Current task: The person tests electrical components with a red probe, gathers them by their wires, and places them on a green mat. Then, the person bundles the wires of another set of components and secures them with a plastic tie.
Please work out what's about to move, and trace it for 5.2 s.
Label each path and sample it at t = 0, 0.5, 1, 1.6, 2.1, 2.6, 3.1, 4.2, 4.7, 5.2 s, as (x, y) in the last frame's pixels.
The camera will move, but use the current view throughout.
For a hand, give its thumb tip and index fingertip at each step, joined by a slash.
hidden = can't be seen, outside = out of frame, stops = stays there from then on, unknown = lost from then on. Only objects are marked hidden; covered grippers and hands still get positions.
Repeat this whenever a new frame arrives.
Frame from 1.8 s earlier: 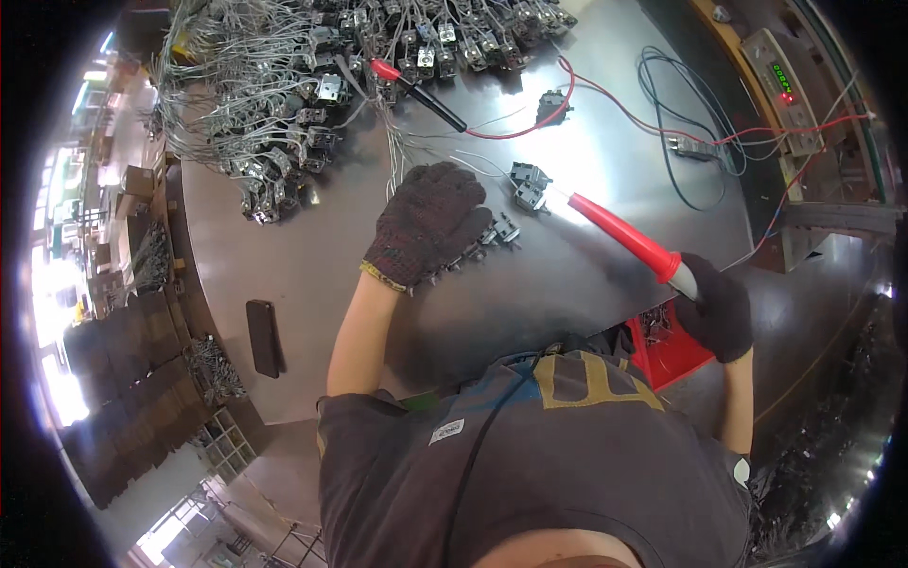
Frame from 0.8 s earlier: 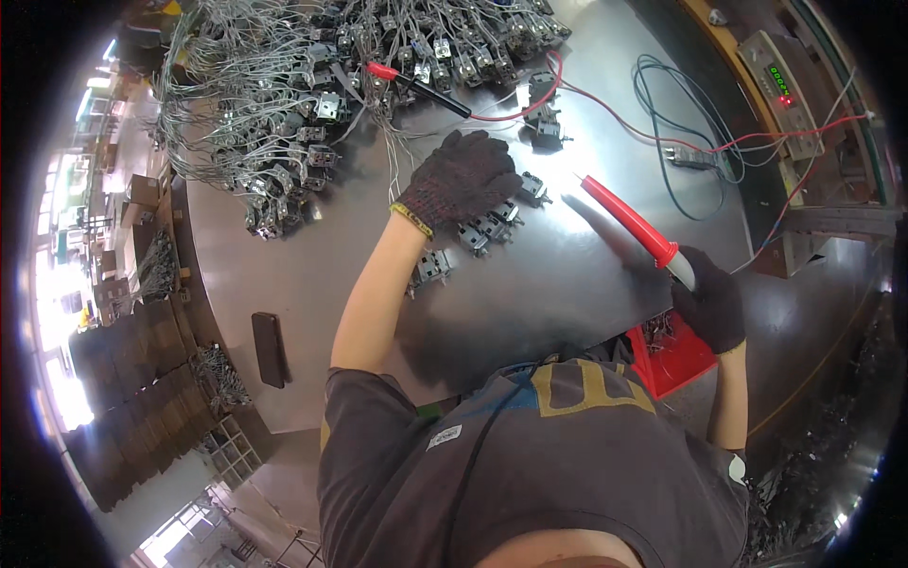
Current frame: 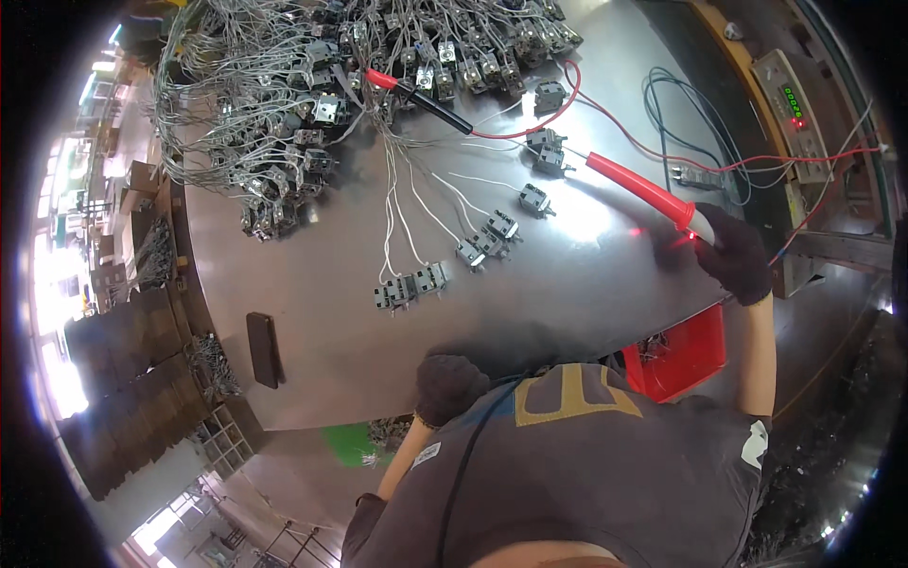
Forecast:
red test probe with grey handle: (653, 195) (650, 190) (649, 196) (648, 208) (637, 229) (637, 233) (625, 246) (611, 261) (599, 268) (597, 268)
right hand: (701, 242)/(697, 205) (703, 235)/(698, 200) (705, 240)/(697, 203) (708, 254)/(699, 214) (700, 274)/(689, 233) (699, 278)/(689, 235) (679, 300)/(677, 251) (669, 309)/(663, 267) (662, 316)/(656, 271) (663, 318)/(655, 272)

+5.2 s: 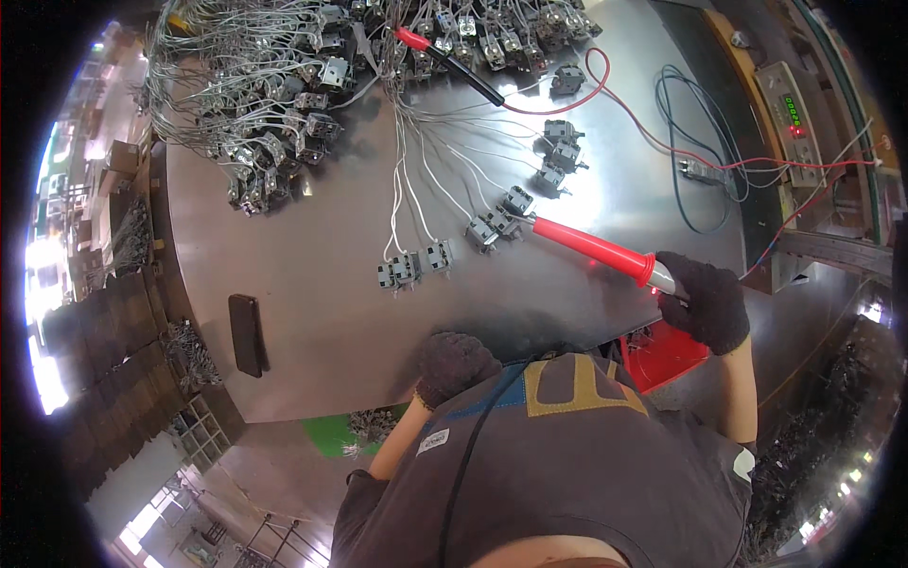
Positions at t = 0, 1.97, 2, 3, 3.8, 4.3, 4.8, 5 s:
red test probe with grey handle: (606, 253) (583, 287) (583, 287) (556, 301) (545, 309) (525, 303) stops
left hand: (497, 363)/(480, 363) (495, 368)/(482, 367) (495, 369)/(482, 367) (499, 367)/(482, 368) (461, 400)/(458, 397) stops
right hand: (669, 305)/(664, 259) (632, 351)/(635, 306) (632, 351)/(635, 305) (606, 365)/(611, 319) (606, 362)/(602, 317) (584, 360)/(583, 314) (579, 356)/(579, 311) (587, 353)/(581, 317)

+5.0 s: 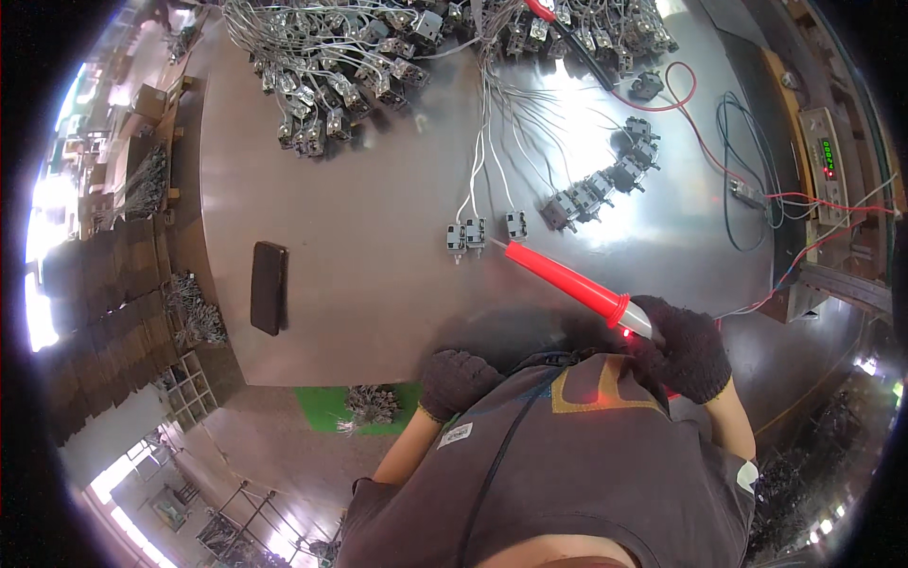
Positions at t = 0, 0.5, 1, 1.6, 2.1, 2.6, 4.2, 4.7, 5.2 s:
red test probe with grey handle: (580, 287) (574, 291) (565, 292) (559, 289) (553, 287) (585, 281) hidden hidden (762, 59)
left hand: (495, 382)/(488, 380) (496, 381)/(488, 381) (497, 382)/(488, 381) (496, 382)/(491, 381) (493, 382)/(490, 381) (495, 380)/(486, 381) (504, 353)/(491, 361) (501, 361)/(489, 369) (487, 367)/(481, 375)
right hand: (641, 344)/(637, 309) (629, 346)/(632, 301) (630, 346)/(625, 302) (625, 345)/(619, 298) (620, 344)/(615, 296) (637, 345)/(640, 299) unknown

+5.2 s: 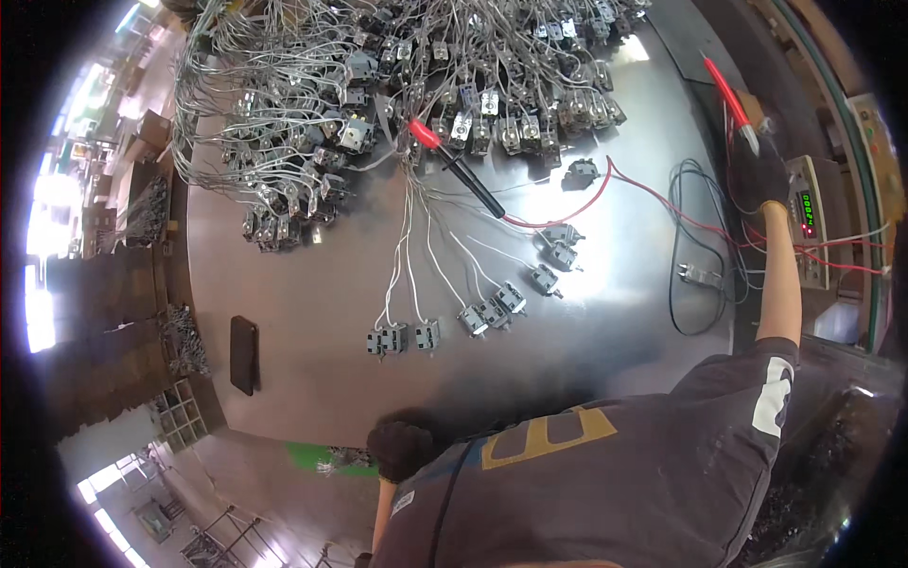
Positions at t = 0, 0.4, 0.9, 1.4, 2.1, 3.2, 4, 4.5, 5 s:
red test probe with grey handle: (735, 106) (742, 138) (746, 148) stops
red and black alligator clip lead: (457, 166) (457, 166) (457, 166) (437, 172) (827, 185) (739, 156) stops
bundle of wired electrical components: (451, 247) (451, 247) (451, 247) (453, 274) (447, 283) (436, 280) (289, 413) (296, 251) (307, 221)
left hand: (428, 438)/(422, 443) (421, 435)/(418, 438) (369, 235)/(344, 197) (427, 174)/(417, 143) (379, 197)/(379, 191) (363, 225)/(357, 206) (247, 459)/(252, 452) (225, 186)/(214, 184) (260, 201)/(218, 197)
right hand: (744, 141)/(754, 134) (745, 160)/(756, 165) (463, 164)/(474, 115) (429, 181)/(441, 156) (846, 182)/(835, 156) (768, 191)/(768, 177) (563, 321)/(566, 316) (565, 315)/(565, 315) (556, 305)/(560, 305)

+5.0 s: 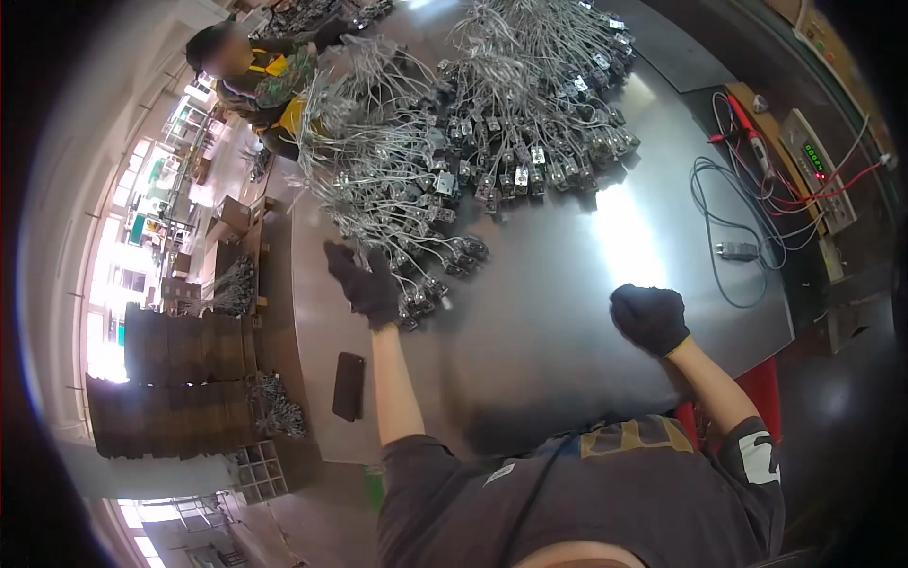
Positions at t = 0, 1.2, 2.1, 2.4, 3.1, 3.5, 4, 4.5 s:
bundle of wired electrical components: hidden (400, 412) (400, 412) (399, 413) (425, 506) outside (346, 537) (531, 467)
left hand: (372, 246)/(335, 244) (526, 456)/(524, 450) (439, 407)/(439, 414) (461, 410)/(460, 413) (475, 499)/(483, 501) outside/(451, 566) (445, 544)/(401, 490) (577, 489)/(601, 405)
right hand: (619, 301)/(623, 302) (423, 446)/(416, 443) (385, 442)/(385, 433) (372, 438)/(373, 431) (341, 454)/(341, 447) (401, 471)/(401, 463) (523, 347)/(524, 344) (560, 437)/(580, 364)

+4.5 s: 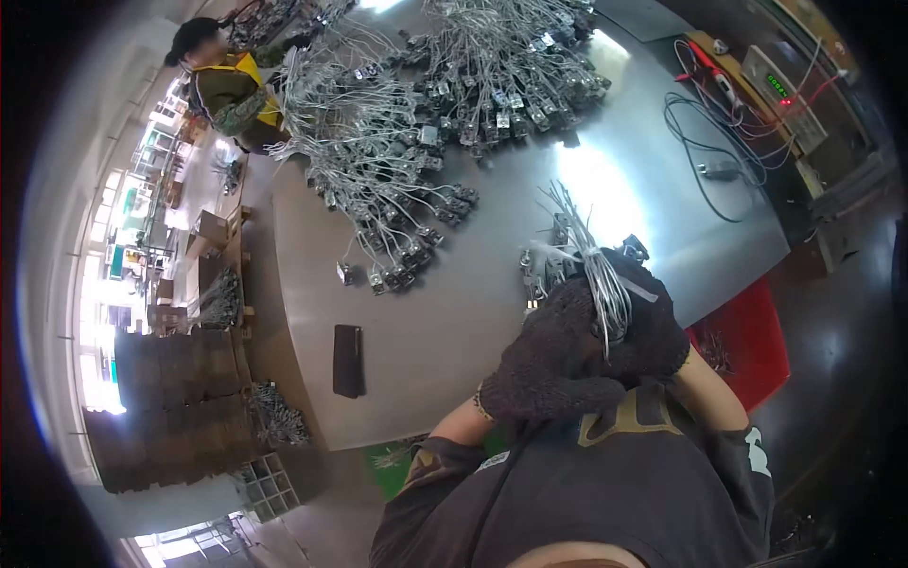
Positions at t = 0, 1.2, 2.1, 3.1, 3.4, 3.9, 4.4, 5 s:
bundle of wired electrical components: (589, 270) (598, 189) (612, 162) (655, 180) (614, 194) (604, 199) (602, 183) (558, 171)
left hand: (619, 393)/(623, 292) (566, 256)/(569, 240) (596, 299)/(596, 270) (630, 315)/(638, 305) (573, 300)/(571, 287) (526, 264)/(517, 254) (553, 276)/(547, 260) (556, 269)/(557, 250)
right hand: (584, 354)/(589, 269) (656, 246)/(638, 236) (639, 299)/(627, 257) (583, 326)/(583, 303) (566, 304)/(568, 299) (605, 322)/(591, 296) (555, 255)/(540, 238) (547, 247)/(533, 227)

